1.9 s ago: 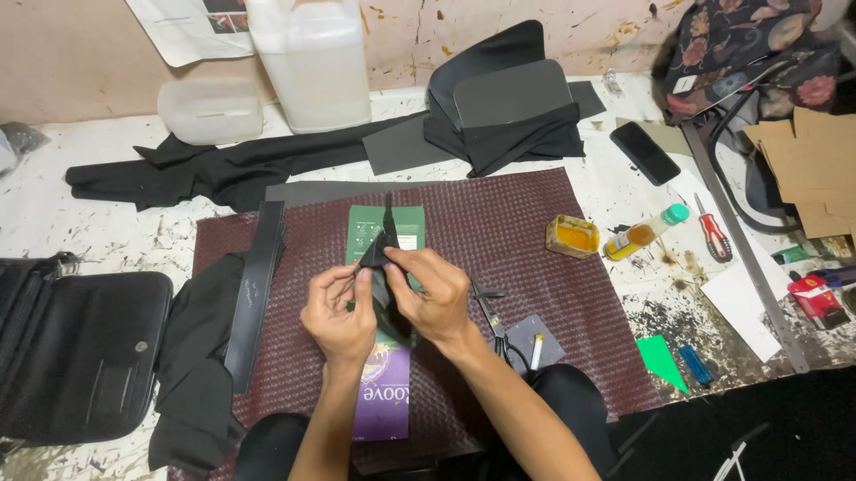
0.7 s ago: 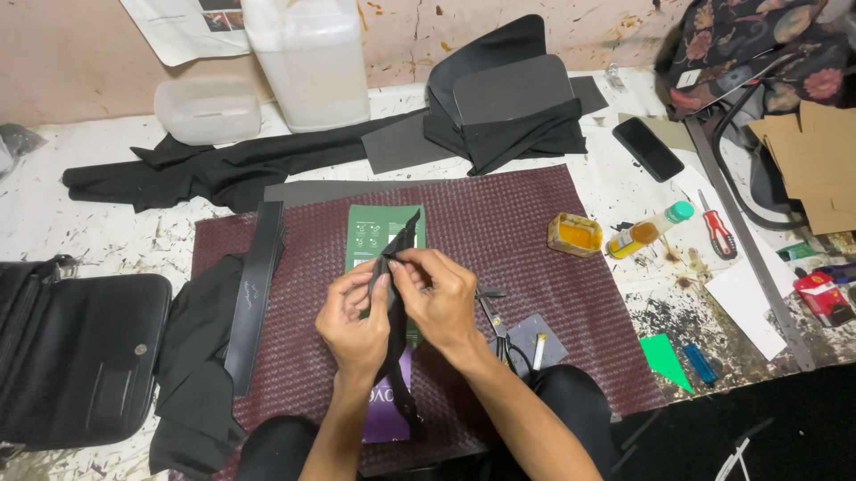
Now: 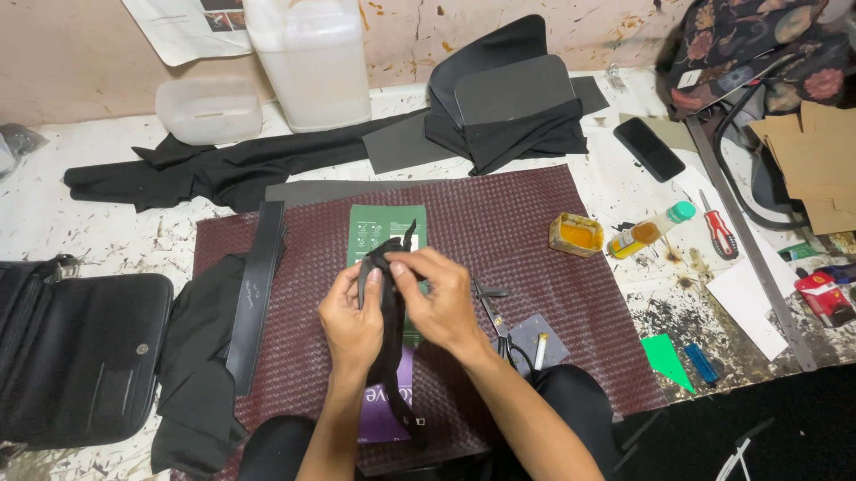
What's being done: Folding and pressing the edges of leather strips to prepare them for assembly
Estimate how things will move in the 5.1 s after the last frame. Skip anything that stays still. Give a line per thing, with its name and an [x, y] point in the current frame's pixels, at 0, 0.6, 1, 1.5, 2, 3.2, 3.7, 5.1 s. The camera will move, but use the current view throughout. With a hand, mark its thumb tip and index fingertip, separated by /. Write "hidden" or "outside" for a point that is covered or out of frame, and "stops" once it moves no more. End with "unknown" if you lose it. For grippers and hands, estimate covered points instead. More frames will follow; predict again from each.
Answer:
black leather strip with zipper: [388, 321] [384, 316] [383, 330] [389, 328] [391, 334] [394, 335] [396, 342] [392, 330]
left hand: [374, 273]/[374, 261] [388, 287]/[388, 269] [370, 287]/[367, 272] [368, 287]/[365, 275] [372, 280]/[363, 277] [373, 285]/[360, 274] [377, 288]/[364, 274] [382, 288]/[377, 282]
right hand: [400, 261]/[391, 254] [406, 264]/[405, 257] [375, 293]/[390, 279] [379, 294]/[384, 280] [382, 291]/[399, 257] [383, 295]/[399, 274] [380, 307]/[406, 299] [387, 293]/[392, 295]

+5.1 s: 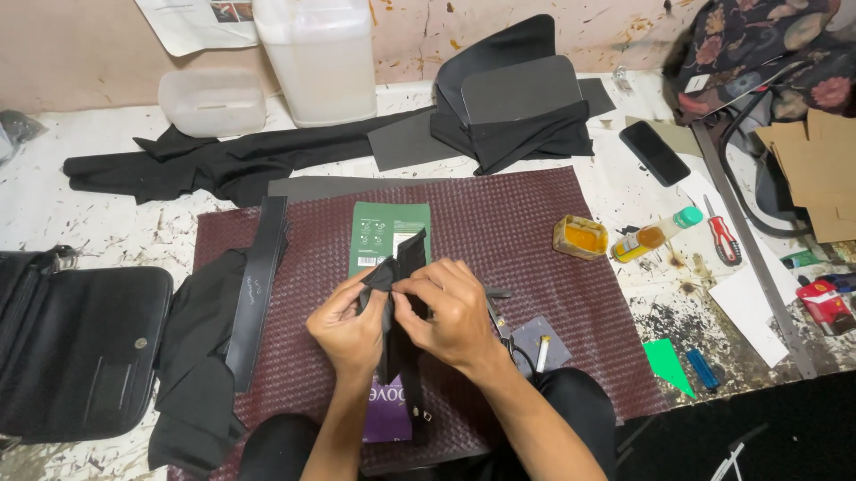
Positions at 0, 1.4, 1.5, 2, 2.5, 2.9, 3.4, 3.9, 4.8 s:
black leather strip with zipper: [397, 327] [403, 338] [404, 338] [407, 338] [407, 338] [406, 335] [405, 324] [398, 296] [391, 265]
left hand: [388, 285]/[383, 280] [392, 284]/[383, 276] [389, 285]/[381, 274] [394, 290]/[380, 277] [389, 289]/[378, 277] [380, 277]/[383, 269] [380, 288]/[394, 268] [382, 286]/[385, 270] [374, 293]/[379, 259]
right hand: [393, 290]/[398, 292] [406, 278]/[397, 280] [395, 285]/[397, 279] [409, 285]/[411, 253] [409, 284]/[409, 263] [401, 281]/[406, 272] [410, 272]/[415, 273] [378, 298]/[389, 269] [381, 294]/[378, 285]

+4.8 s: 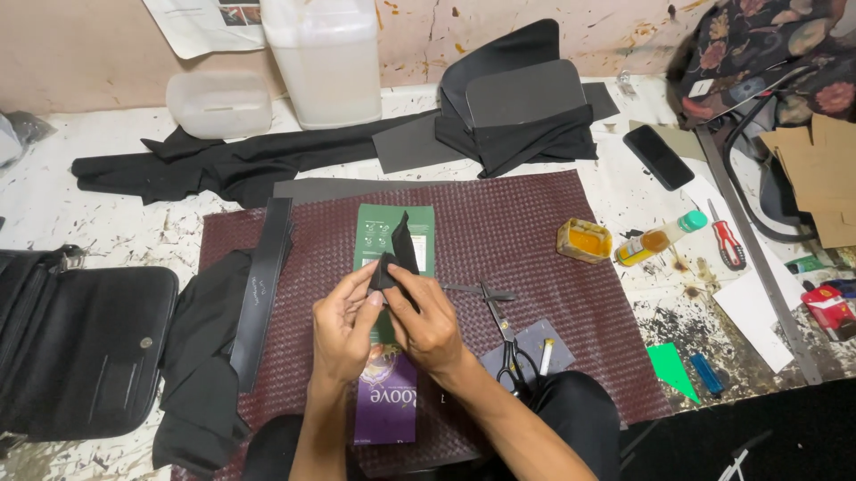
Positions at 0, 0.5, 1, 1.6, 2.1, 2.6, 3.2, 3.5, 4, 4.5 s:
black leather strip with zipper: [395, 267] [388, 267] [391, 277] [406, 263] [406, 267] [414, 294] [420, 319] [420, 317] [417, 318] [412, 318]
left hand: [377, 295]/[382, 262] [386, 284]/[384, 274] [381, 286]/[382, 283] [386, 290]/[387, 289] [385, 297]/[383, 281] [402, 296]/[401, 282] [376, 280]/[378, 253] [390, 289]/[387, 271] stops
right hand: [384, 296]/[382, 287] [389, 291]/[389, 283] [393, 293]/[398, 292] [406, 288]/[405, 285] [395, 305]/[402, 297] [411, 289]/[415, 271] [408, 286]/[410, 281] [407, 290]/[402, 283] stops

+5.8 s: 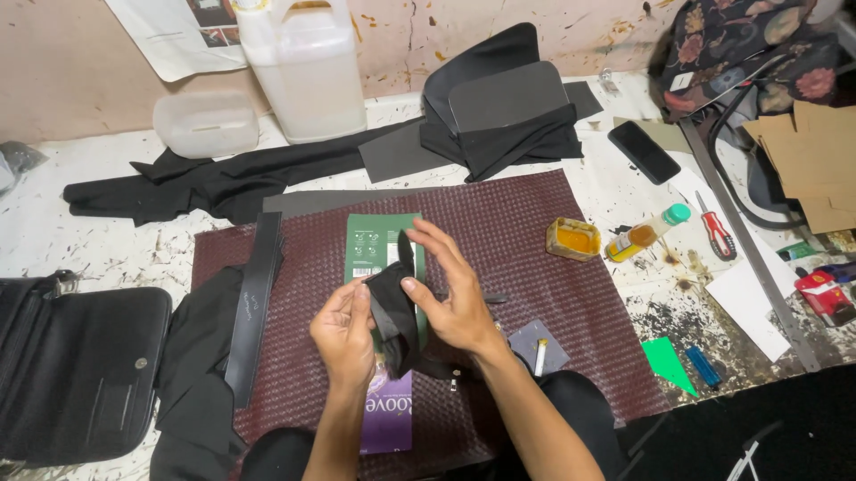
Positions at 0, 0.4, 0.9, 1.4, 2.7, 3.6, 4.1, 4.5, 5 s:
black leather strip with zipper: [396, 310] [401, 338] [402, 333] [402, 337] [407, 330] [419, 323] [408, 317] [412, 312] [401, 311]
left hand: [359, 292]/[365, 282] [377, 295]/[382, 284] [388, 296]/[382, 285] [383, 299]/[397, 295] [393, 292]/[400, 288] [401, 294]/[408, 290] [372, 291]/[392, 290] [389, 309]/[393, 291] [387, 300]/[384, 280]
right hand: [403, 279]/[407, 232] [416, 297]/[422, 286] [416, 285]/[425, 289] [412, 287]/[418, 289] [418, 283]/[419, 291] [420, 269]/[424, 268] [408, 294]/[420, 281] [421, 279]/[433, 266] [401, 286]/[424, 246]

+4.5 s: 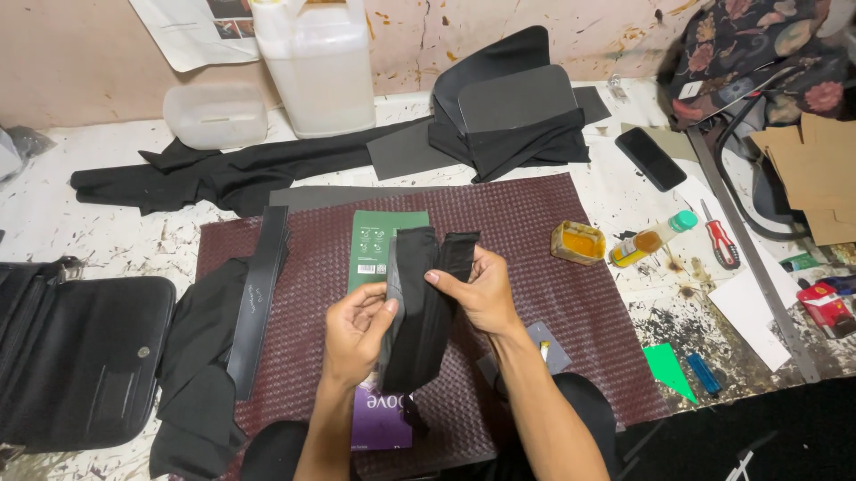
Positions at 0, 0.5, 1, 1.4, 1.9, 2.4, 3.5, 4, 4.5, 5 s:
black leather strip with zipper: [419, 310] [408, 308] [407, 314] [392, 338] [390, 344] [400, 345] [413, 357] [356, 351] [341, 358] [351, 361]
black-handled scissors: [503, 372] [503, 372] [503, 372] [503, 372] [503, 372] [503, 372] [503, 372] [493, 340] [467, 345] [475, 344]
small grey square piece: [547, 347] [547, 347] [547, 347] [547, 347] [547, 347] [547, 347] [547, 347] [547, 347] [466, 362] [452, 342]
thin dark leather offcut: hidden hidden [493, 301] [493, 301] [493, 301] [493, 301] [493, 301] [493, 301] [493, 301] [439, 274]
left hand: [396, 306]/[400, 288] [394, 297]/[392, 277] [387, 293]/[375, 264] [383, 289]/[381, 282] [367, 287]/[366, 289] [368, 306]/[360, 295] [424, 334]/[421, 301] [371, 313]/[366, 293] [384, 338]/[371, 316] [389, 341]/[389, 321]
right hand: [428, 277]/[441, 264] [408, 283]/[432, 244] [408, 281]/[414, 264] [395, 299]/[397, 294] [399, 298]/[399, 298] [435, 306]/[438, 298] [451, 308]/[459, 298] [514, 381]/[514, 372] [484, 355]/[470, 365] [461, 377]/[475, 369]

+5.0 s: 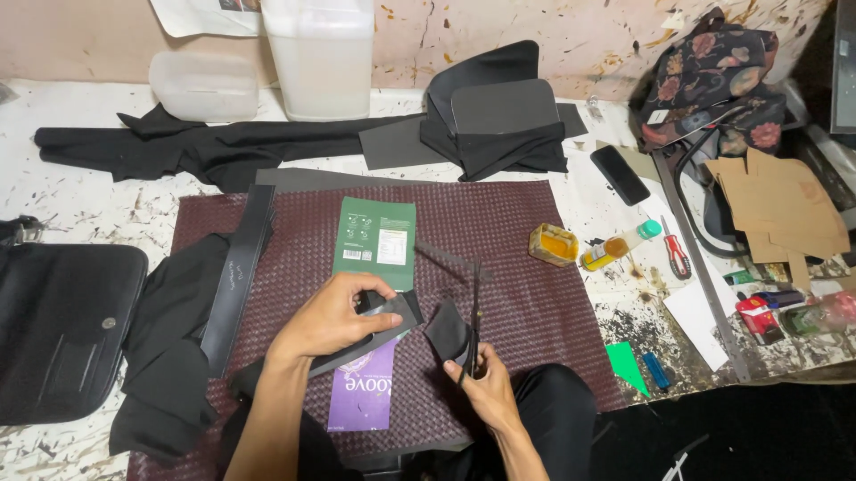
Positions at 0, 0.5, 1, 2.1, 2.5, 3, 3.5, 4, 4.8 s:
black leather strip with zipper: [354, 341] [345, 312] [344, 314] [341, 320] [341, 326] [341, 331] [344, 323] [364, 289] [399, 279]
black-handled scissors: [473, 334] [467, 346] [445, 356] [437, 360] [437, 360] [439, 361] [483, 335] [485, 290] [497, 306]
small grey square piece: [448, 331] [438, 408] [431, 424] [430, 426] [429, 425] [431, 423] [438, 376] [461, 362] [514, 332]
thin dark leather offcut: [444, 265] hidden hidden hidden hidden hidden [449, 295] [504, 236] [516, 236]
left hand: [394, 324]/[394, 305] [402, 285]/[398, 271] [395, 289]/[391, 277] [398, 306]/[394, 283] [400, 314]/[397, 285] [404, 321]/[399, 289] [395, 299]/[388, 275] [370, 253]/[361, 226] [404, 290]/[363, 208]
right hand: [448, 368]/[461, 361] [463, 387]/[456, 394] [440, 409]/[441, 410] [432, 413]/[451, 419] [434, 412]/[450, 418] [433, 410]/[448, 416] [462, 364]/[460, 372] [473, 325]/[496, 315] [405, 296]/[419, 269]

